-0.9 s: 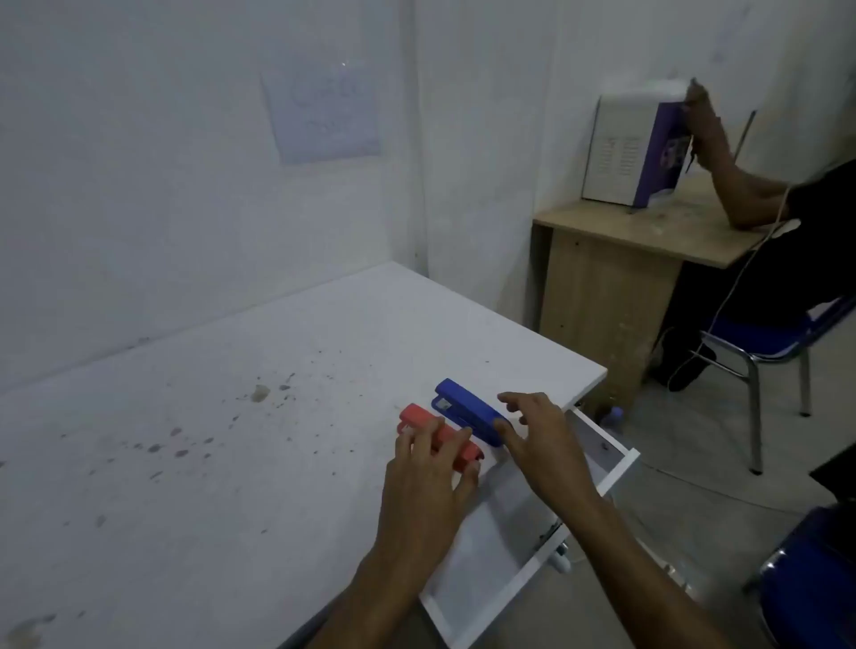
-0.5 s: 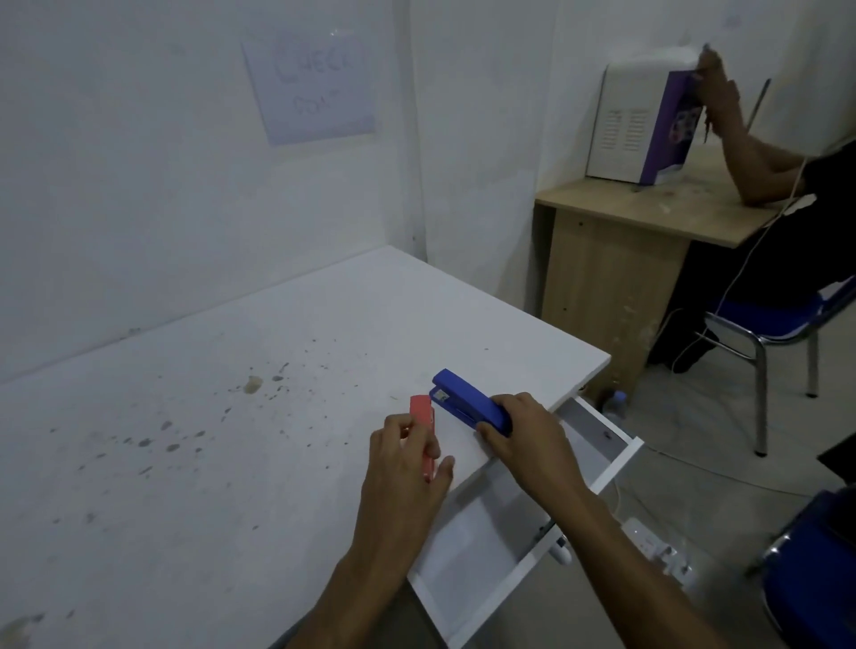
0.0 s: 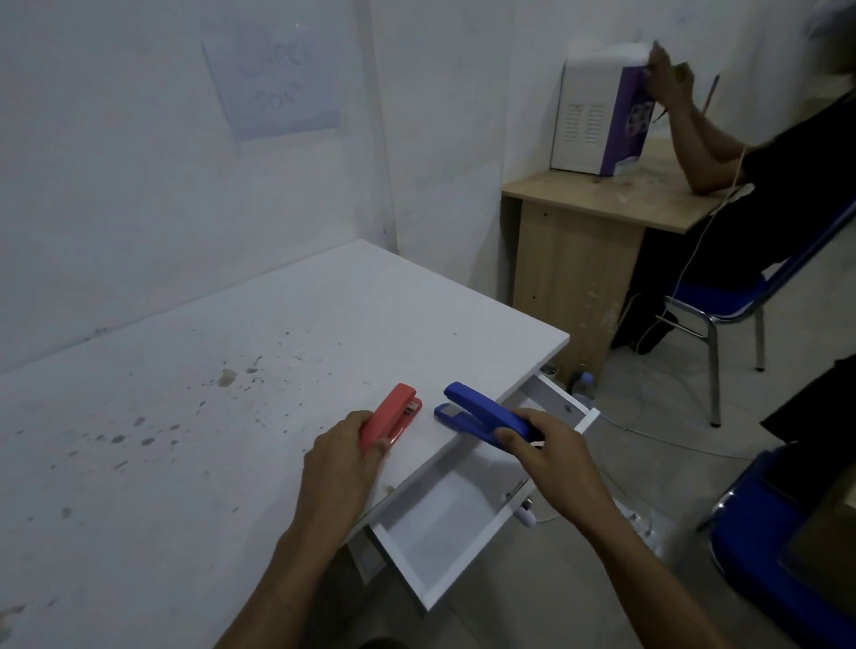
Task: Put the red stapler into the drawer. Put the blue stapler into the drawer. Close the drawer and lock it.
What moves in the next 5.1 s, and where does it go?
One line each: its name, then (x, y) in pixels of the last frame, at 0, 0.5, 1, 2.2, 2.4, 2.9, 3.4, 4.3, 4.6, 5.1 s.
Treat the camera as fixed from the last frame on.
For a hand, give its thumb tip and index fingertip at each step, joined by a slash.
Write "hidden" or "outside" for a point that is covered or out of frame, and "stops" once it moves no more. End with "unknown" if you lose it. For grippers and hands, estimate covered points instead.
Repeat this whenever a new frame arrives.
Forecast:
red stapler: (391, 418) (435, 459) (448, 503) (475, 506) (478, 510) (474, 516) (474, 516) hidden hidden hidden
blue stapler: (487, 416) (544, 437) (508, 436) (506, 442) (506, 442) (506, 442) (506, 442) hidden hidden hidden
white desk drawer: (475, 495) (475, 495) (475, 495) (475, 495) (475, 495) (475, 495) (491, 481) (475, 444) (476, 439) (463, 428)
left hand: (392, 436)/(370, 414) (440, 476)/(420, 442) (449, 519)/(429, 479) (473, 530)/(459, 492) (476, 519)/(465, 485) (456, 471)/(435, 428) (463, 480)/(445, 417) (458, 478)/(447, 417) (453, 475)/(446, 417) (453, 473)/(448, 417)
right hand: (501, 427)/(500, 413) (554, 440)/(555, 429) (523, 443)/(528, 443) (536, 524)/(530, 522) (544, 529)/(539, 525) (532, 523)/(530, 516) (533, 518)/(525, 517) (486, 472)/(483, 458) (477, 463)/(474, 450) (456, 443)/(449, 431)

